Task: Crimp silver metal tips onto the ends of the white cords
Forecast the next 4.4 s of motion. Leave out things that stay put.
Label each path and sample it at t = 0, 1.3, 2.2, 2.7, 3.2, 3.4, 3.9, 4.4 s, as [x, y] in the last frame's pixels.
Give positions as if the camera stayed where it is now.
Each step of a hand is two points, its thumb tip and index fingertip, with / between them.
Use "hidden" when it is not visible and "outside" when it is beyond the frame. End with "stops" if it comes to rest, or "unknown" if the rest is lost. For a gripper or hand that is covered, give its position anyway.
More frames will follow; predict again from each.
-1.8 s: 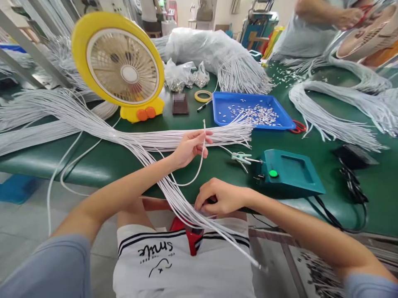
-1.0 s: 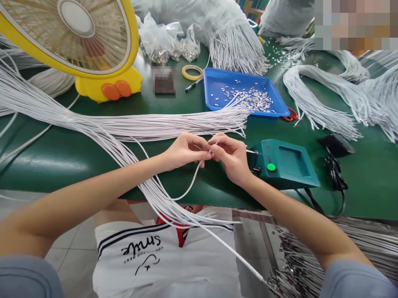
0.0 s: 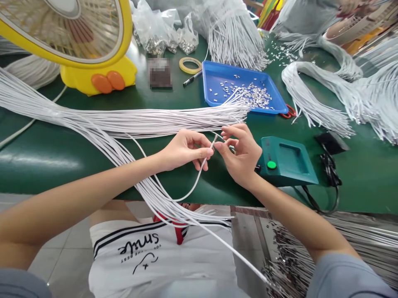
left hand: [221, 154]/[210, 155] [224, 161]/[210, 156] [222, 159]/[212, 154] [220, 153]/[210, 152] [221, 154]/[213, 150] [219, 150]/[212, 148] [221, 152]/[214, 154] [222, 158]/[215, 155]
right hand: [214, 144]/[218, 129] [215, 140]/[215, 144] [212, 143]/[214, 145] [210, 146]/[214, 150] [216, 140]/[214, 141] [213, 144]/[215, 148] [220, 140]/[214, 136] [215, 143]/[213, 145]

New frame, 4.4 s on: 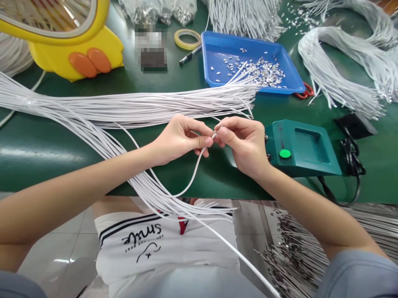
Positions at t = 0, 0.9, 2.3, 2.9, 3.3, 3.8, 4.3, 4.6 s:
single white cord: [192, 180] [192, 180] [192, 178] [191, 177] [194, 179] [182, 175] [190, 177] [192, 181]
left hand: [225, 147]/[216, 144] [223, 135]/[214, 141] [223, 135]/[214, 139] [225, 143]/[211, 138] [224, 145]/[213, 145] [203, 127]/[204, 133] [216, 132]/[208, 135] [220, 138]/[211, 141]
right hand: [216, 129]/[215, 131] [227, 125]/[218, 115] [223, 125]/[217, 114] [218, 123]/[213, 133] [216, 130]/[216, 138] [208, 134]/[214, 140] [218, 124]/[208, 119] [218, 127]/[212, 133]

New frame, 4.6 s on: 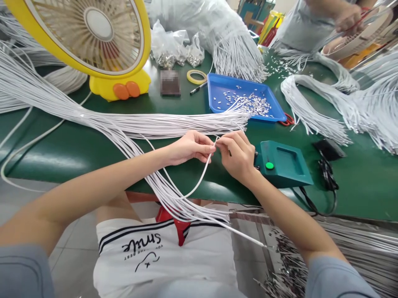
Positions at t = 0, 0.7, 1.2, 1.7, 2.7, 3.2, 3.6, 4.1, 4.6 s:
single white cord: [199, 182] [200, 183] [205, 177] [200, 179] [206, 181] [209, 176] [216, 173] [223, 173] [219, 180]
left hand: [222, 150]/[214, 152] [222, 153]/[225, 144] [229, 155]/[232, 145] [228, 154]/[230, 146] [236, 153]/[235, 149] [236, 145]/[232, 151] [232, 144]/[228, 147] [237, 150]/[242, 154] [248, 164]/[247, 168]
right hand: [220, 143]/[215, 147] [245, 154]/[244, 146] [248, 154]/[247, 156] [246, 154]/[246, 155] [274, 158]/[260, 156] [206, 159]/[202, 163] [206, 160]/[203, 165] stops

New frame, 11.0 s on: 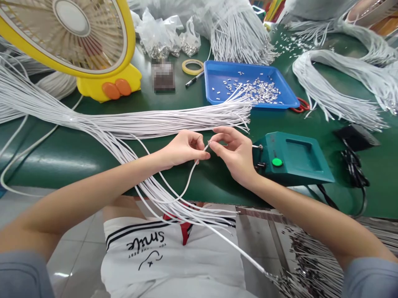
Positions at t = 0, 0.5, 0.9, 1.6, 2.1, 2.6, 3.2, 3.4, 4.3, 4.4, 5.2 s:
left hand: [216, 161]/[200, 153] [219, 160]/[200, 153] [217, 159]/[200, 151] [219, 152]/[207, 151] [220, 159]/[208, 153] [219, 153]/[213, 153] [217, 149]/[212, 151] [218, 155]/[212, 153] [217, 146]/[213, 152] [218, 147]/[213, 152] [218, 150]/[211, 152]
right hand: [209, 142]/[212, 131] [212, 149]/[210, 138] [209, 144]/[213, 132] [216, 141]/[215, 125] [213, 141]/[213, 131] [213, 141]/[220, 122] [219, 140]/[220, 124] [213, 142]/[218, 126] [219, 139]/[216, 123] [217, 139]/[215, 124] [217, 140]/[212, 127]

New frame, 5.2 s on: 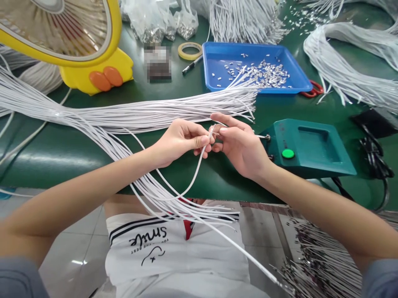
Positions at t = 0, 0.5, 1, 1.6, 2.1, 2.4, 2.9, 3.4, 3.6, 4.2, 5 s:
single white cord: [193, 179] [192, 178] [190, 180] [184, 177] [187, 176] [187, 172] [182, 176] [182, 175] [189, 171] [200, 172] [197, 171]
left hand: [219, 141]/[212, 144] [221, 144]/[212, 145] [220, 144]/[213, 148] [209, 134]/[207, 142] [213, 127]/[208, 136] [212, 125]/[208, 136] [213, 135]/[208, 142] [199, 131]/[204, 138] [204, 130]/[206, 134] [226, 140]/[232, 130] [230, 140]/[233, 131]
right hand: [218, 130]/[212, 116] [220, 129]/[213, 116] [211, 134]/[213, 116] [209, 134]/[220, 126] [213, 130]/[214, 113] [215, 129]/[207, 119] [214, 131]/[207, 135] [204, 138]/[209, 144] [224, 131]/[223, 133] [254, 139]/[255, 141] [248, 140]/[249, 135]

